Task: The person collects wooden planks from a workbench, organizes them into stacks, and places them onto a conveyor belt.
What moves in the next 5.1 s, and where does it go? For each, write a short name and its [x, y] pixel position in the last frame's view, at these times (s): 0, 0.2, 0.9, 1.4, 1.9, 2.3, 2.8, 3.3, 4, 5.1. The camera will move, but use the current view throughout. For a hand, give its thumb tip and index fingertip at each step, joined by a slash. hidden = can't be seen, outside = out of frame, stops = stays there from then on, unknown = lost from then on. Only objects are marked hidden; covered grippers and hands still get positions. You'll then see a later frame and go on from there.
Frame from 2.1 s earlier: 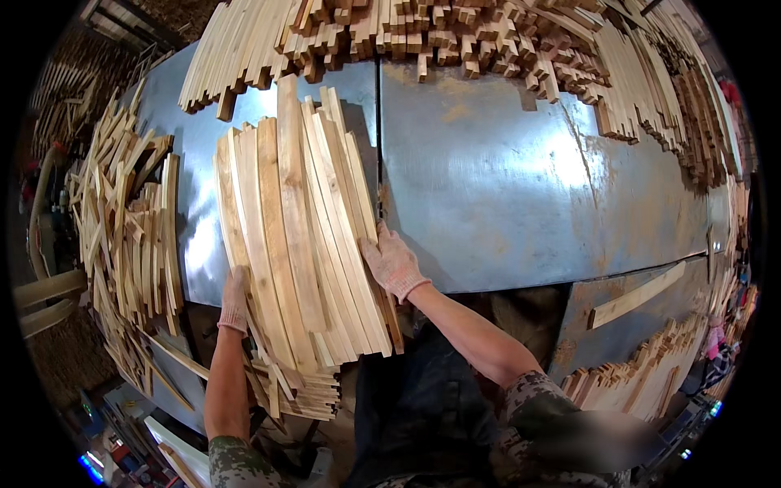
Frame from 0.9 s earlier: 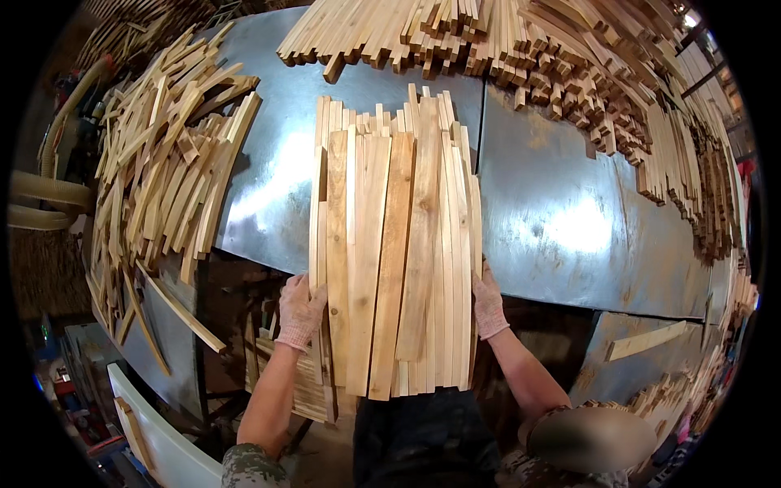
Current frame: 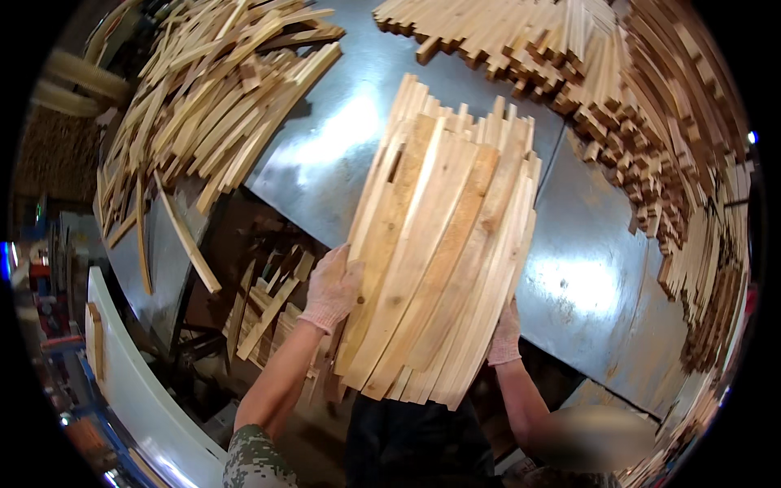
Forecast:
stack of wooden planks: [439, 250] [432, 258] [434, 263] [432, 260] [433, 259] [439, 266] [382, 282] [204, 432] [198, 463] [164, 452]
left hand: [352, 267]/[343, 253] [356, 276]/[343, 264] [392, 296]/[372, 278] [382, 298]/[367, 279] [385, 308]/[365, 276] [389, 319]/[367, 281] [324, 381]/[296, 330] [219, 487]/[201, 466] [193, 487]/[185, 474] [159, 462]/[150, 454]
right hand: [500, 294]/[494, 284] [506, 299]/[496, 290] [514, 297]/[508, 287] [510, 295]/[506, 288] [510, 296]/[506, 287] [520, 294]/[511, 287] [512, 256]/[481, 250] [215, 403]/[212, 381] [184, 434]/[187, 425] [153, 444]/[154, 429]

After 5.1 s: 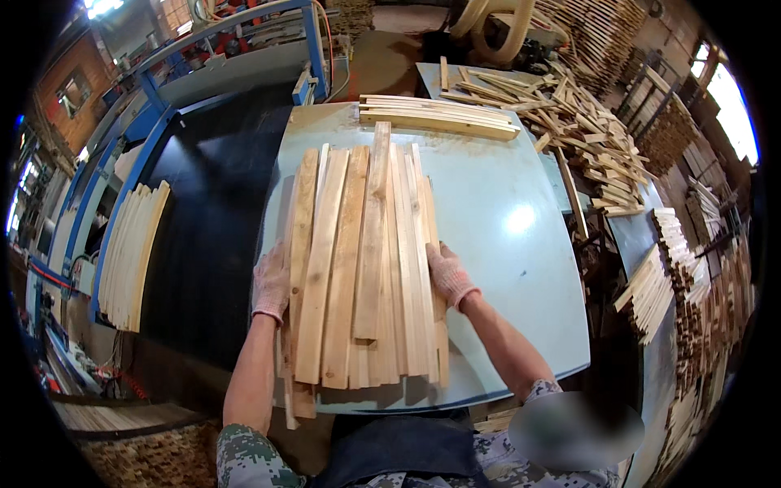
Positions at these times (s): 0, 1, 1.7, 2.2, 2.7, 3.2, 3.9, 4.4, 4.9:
few wooden planks: hidden [317, 243] [312, 254] [326, 252] [325, 252] [255, 267] [196, 282] [178, 267] [157, 264]
few wooden planks: hidden [385, 229] [360, 245] [359, 248] [357, 248] [311, 261] [214, 282] [185, 260] [162, 264]
left hand: [292, 264]/[287, 244] [339, 278]/[310, 261] [305, 268]/[295, 263] [323, 269]/[318, 273] [322, 270]/[316, 269] [239, 272]/[240, 254] [182, 293]/[177, 275] [168, 295]/[159, 274] [171, 287]/[161, 262]
right hand: [424, 250]/[433, 242] [378, 241]/[392, 227] [347, 257]/[375, 217] [342, 264]/[366, 225] [338, 263]/[365, 226] [290, 271]/[313, 232] [193, 290]/[206, 276] [172, 272]/[186, 271] [167, 320]/[181, 305]

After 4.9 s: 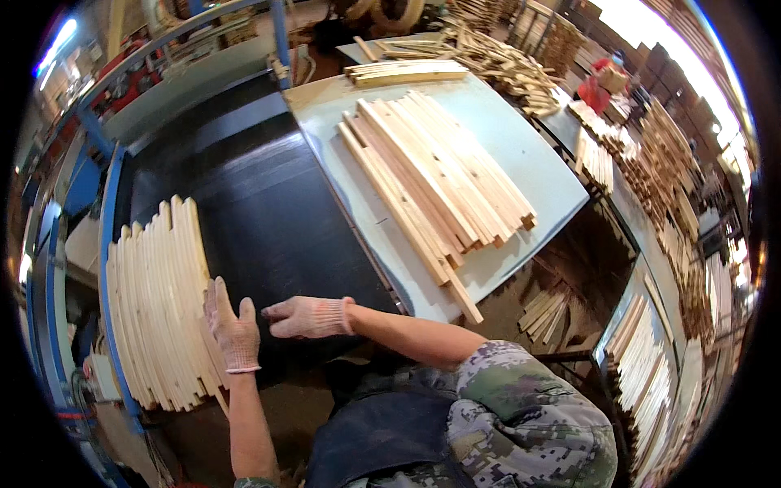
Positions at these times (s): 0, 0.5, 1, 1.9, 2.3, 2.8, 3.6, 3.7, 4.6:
row of pale wooden slats: hidden hidden [421, 187] [316, 243] [282, 271] [260, 278] [244, 286] stops
row of light wooden slats: hidden hidden hidden hidden hidden [398, 194] [398, 194] [398, 194] [368, 208]
left hand: [243, 302]/[216, 280] [416, 199]/[382, 191] [442, 182]/[416, 179] [300, 275]/[271, 255] [246, 284]/[228, 290] [247, 304]/[219, 284] [395, 243]/[364, 223] [401, 243]/[371, 222] [400, 269]/[353, 248]
right hand: [275, 331]/[269, 313] [480, 148]/[486, 137] [457, 153]/[468, 167] [334, 224]/[359, 225] [299, 261]/[319, 262] [350, 337]/[343, 326] [466, 282]/[460, 280] [486, 266]/[484, 253] [393, 208]/[403, 180]

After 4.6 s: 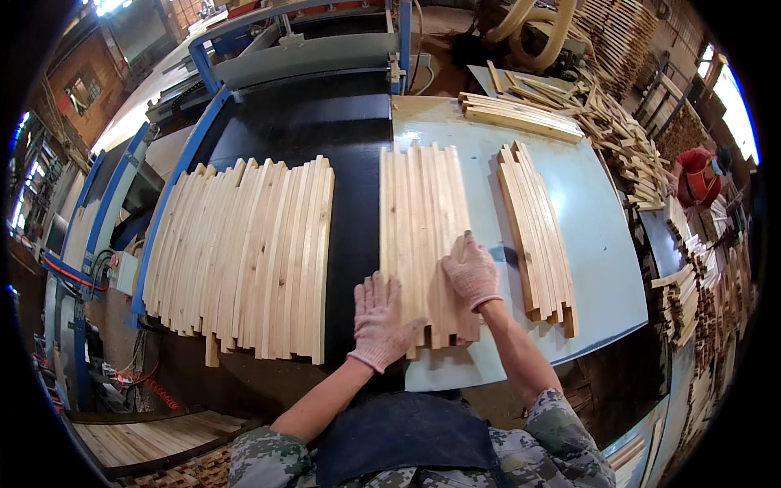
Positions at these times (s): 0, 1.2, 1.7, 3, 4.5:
row of light wooden slats: [427, 244] [368, 254] [367, 256] [348, 258] [505, 99]
left hand: [423, 319]/[390, 278] [355, 330]/[333, 292] [357, 330]/[333, 292] [356, 328]/[336, 291] [130, 283]/[113, 273]
right hand: [446, 258]/[471, 232] [511, 249]/[523, 241] [389, 275]/[406, 263] [393, 297]/[417, 273] [512, 262]/[536, 244]

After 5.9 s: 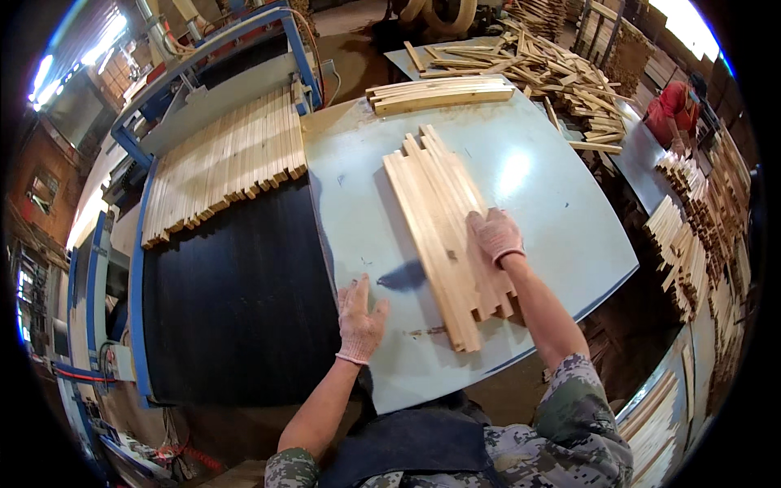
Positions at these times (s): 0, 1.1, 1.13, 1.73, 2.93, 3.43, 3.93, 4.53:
stack of wooden planks: [449, 232] [391, 279] [392, 279] [386, 273] [371, 243] [354, 249] [217, 322] [149, 320]
left hand: [386, 302]/[366, 278] [372, 302]/[341, 273] [373, 303]/[342, 273] [405, 392]/[377, 342] [416, 338]/[380, 296] [374, 277]/[340, 254] [247, 333]/[218, 321] [183, 329]/[160, 318]
right hand: [474, 214]/[489, 220] [465, 376]/[458, 325] [462, 371]/[455, 319] [443, 370]/[439, 311] [428, 318]/[440, 269] [394, 230]/[414, 232] [257, 313]/[271, 313] [199, 363]/[204, 363]

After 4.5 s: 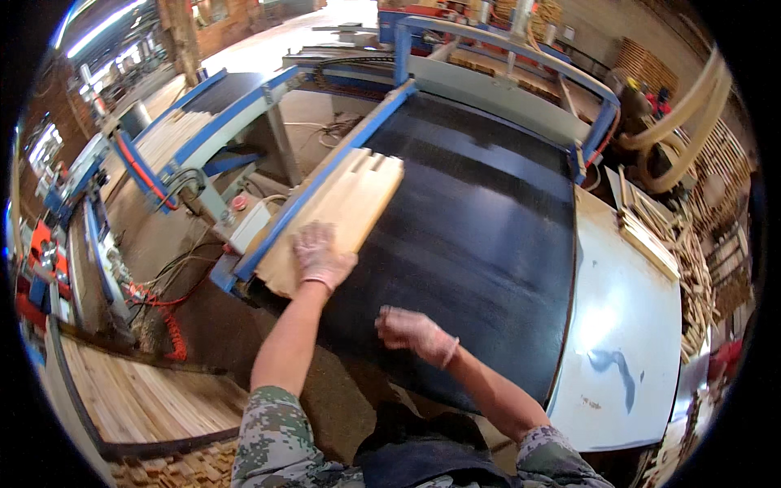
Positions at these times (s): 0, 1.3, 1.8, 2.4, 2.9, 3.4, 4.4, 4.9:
left hand: [359, 258]/[335, 225] outside/[546, 482] outside/[562, 486] outside outside outside outside outside
right hand: [390, 319]/[380, 317] outside outside outside unknown

